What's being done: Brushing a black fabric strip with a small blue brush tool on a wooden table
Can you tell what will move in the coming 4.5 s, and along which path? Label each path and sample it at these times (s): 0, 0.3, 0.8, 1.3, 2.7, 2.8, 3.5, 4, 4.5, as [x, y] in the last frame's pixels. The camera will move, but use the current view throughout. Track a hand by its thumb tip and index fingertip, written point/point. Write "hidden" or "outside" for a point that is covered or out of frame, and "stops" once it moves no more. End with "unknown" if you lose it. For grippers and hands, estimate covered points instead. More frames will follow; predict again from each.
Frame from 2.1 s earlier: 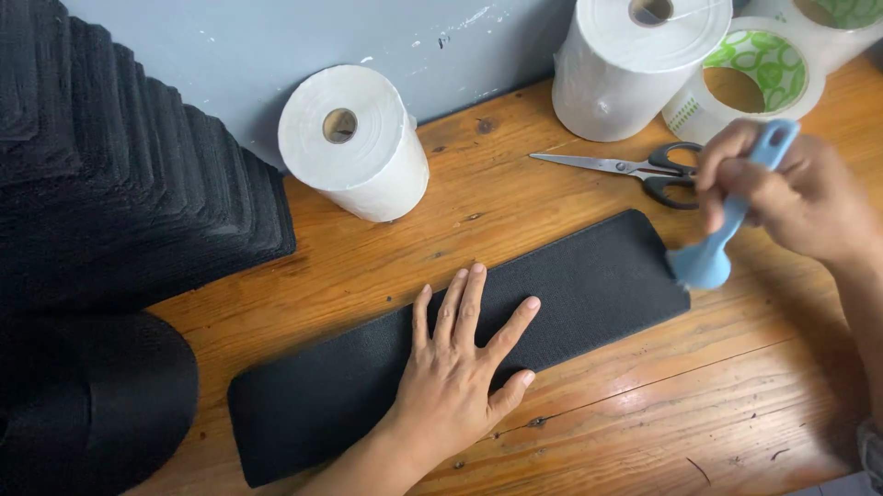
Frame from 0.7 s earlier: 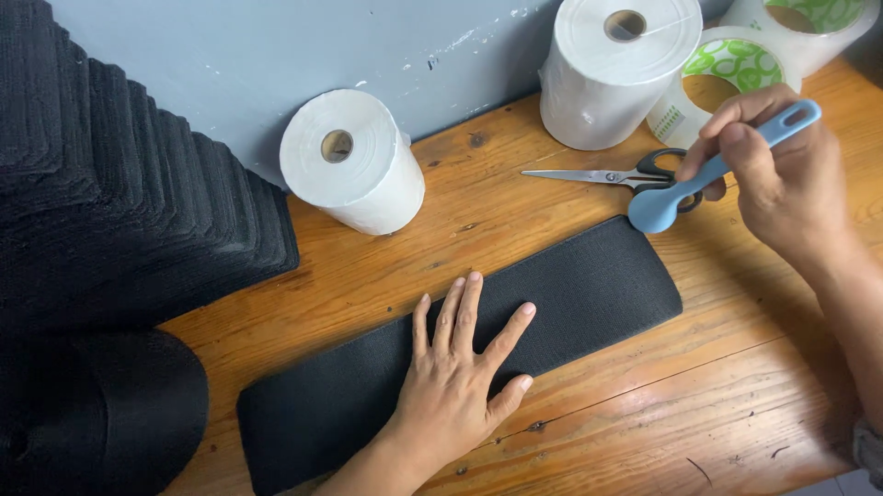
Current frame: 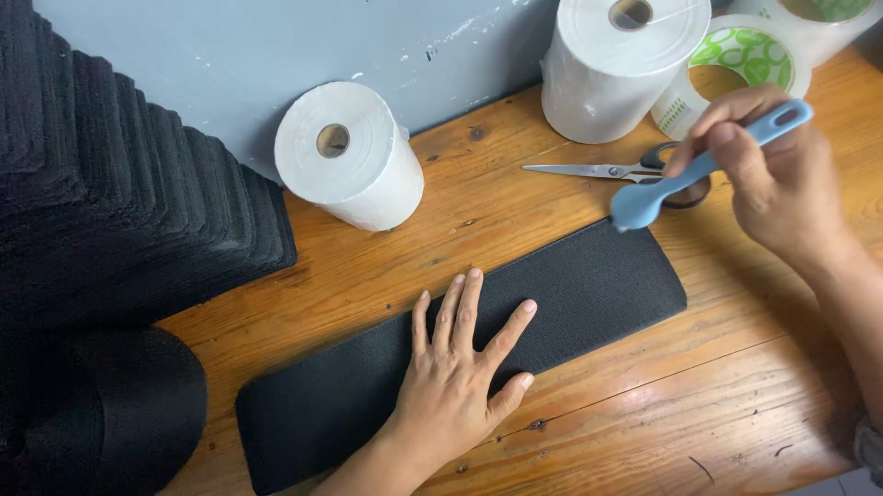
small blue brush: [705, 164] [692, 180] [697, 175] [753, 176] [757, 219] [757, 218] [757, 217] [759, 221] [763, 222]
right hand: [715, 119]/[701, 134] [716, 154]/[695, 149] [730, 144]/[718, 130] [761, 115]/[743, 95] [650, 253]/[627, 207] [650, 250]/[639, 209] [648, 250]/[652, 215] [648, 251]/[652, 217] [651, 249]/[658, 220]

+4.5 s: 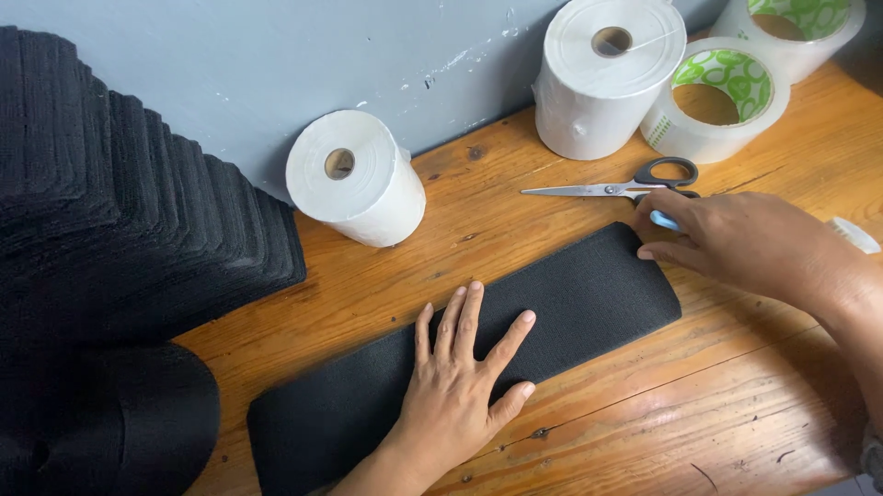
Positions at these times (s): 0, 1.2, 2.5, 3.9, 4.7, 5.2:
small blue brush: [753, 229] [721, 242] [755, 203] [725, 261] [708, 259] [709, 256]
right hand: [646, 257]/[652, 229] [612, 273]/[605, 234] [659, 186]/[661, 177] [622, 346]/[584, 241] [599, 320]/[577, 242] [600, 319]/[579, 241]

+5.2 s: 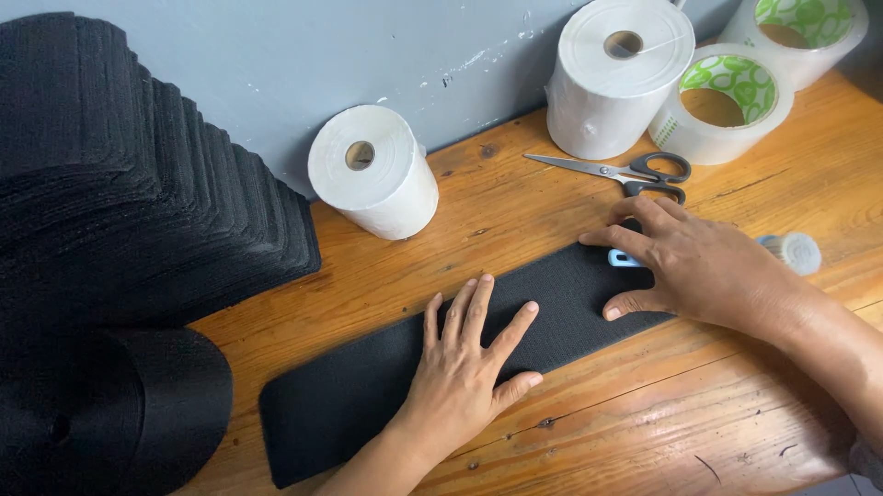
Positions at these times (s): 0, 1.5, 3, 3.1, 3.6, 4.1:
small blue brush: [713, 254] [719, 222] [751, 198] [769, 187] [773, 188] [770, 194]
black fabric strip: [472, 349] [478, 343] [525, 320] [544, 310] [545, 313] [540, 317]
left hand: [541, 376]/[535, 305] [536, 373]/[530, 302] [535, 374]/[525, 298] [534, 376]/[522, 298] [520, 383]/[510, 297] [512, 399]/[501, 297]
right hand: [605, 314]/[586, 238] [635, 234]/[628, 222] [692, 214]/[693, 191] [713, 202]/[715, 178] [718, 203]/[722, 184] [715, 214]/[715, 192]

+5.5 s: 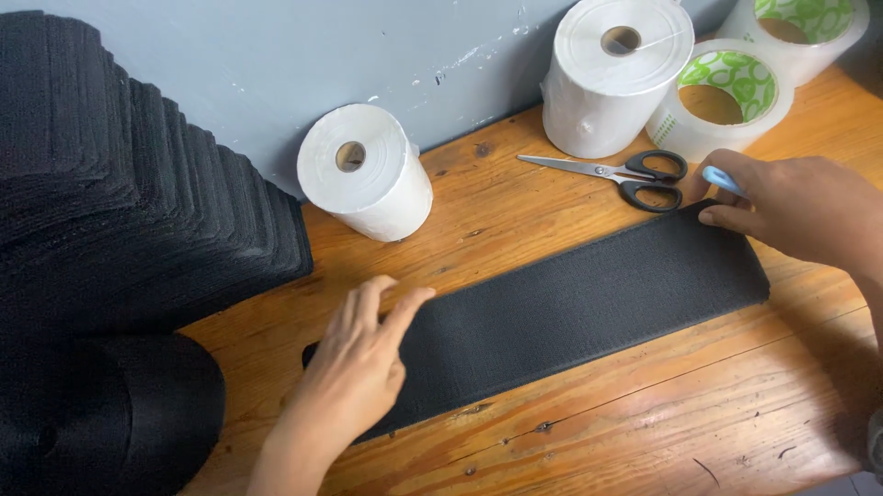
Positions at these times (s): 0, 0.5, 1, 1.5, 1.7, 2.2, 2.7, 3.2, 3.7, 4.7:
small blue brush: [759, 201] [734, 222] [732, 216] [748, 214] [749, 213] [758, 223] [763, 226] [782, 194] [717, 247] [741, 247]
black fabric strip: [535, 320] [492, 339] [484, 341] stops
left hand: [379, 362]/[425, 291] [515, 391]/[480, 307] [505, 368]/[499, 299] [510, 375]/[503, 299] [511, 376]/[506, 297] [520, 386]/[503, 300] [521, 386]/[503, 303] [522, 385]/[504, 303] [508, 390]/[497, 309] [525, 385]/[517, 304]
right hand: [708, 220]/[705, 198] [668, 240]/[665, 222] [656, 229]/[658, 200] [662, 227]/[665, 200] [663, 225]/[661, 202] [660, 231]/[664, 205] [659, 235]/[673, 209] [724, 161]/[712, 172] [613, 285]/[612, 253] [636, 327]/[620, 242]

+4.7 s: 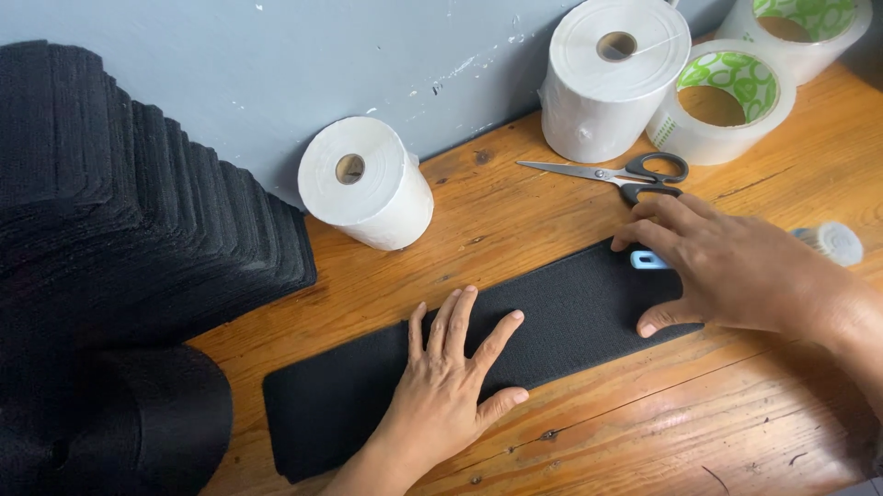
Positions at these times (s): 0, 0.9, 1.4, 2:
small blue brush: [745, 249] [751, 251] [747, 228] [672, 234]
right hand: [639, 332]/[622, 247] [644, 321]/[621, 247] [669, 230]/[657, 206] [701, 181]/[681, 215]

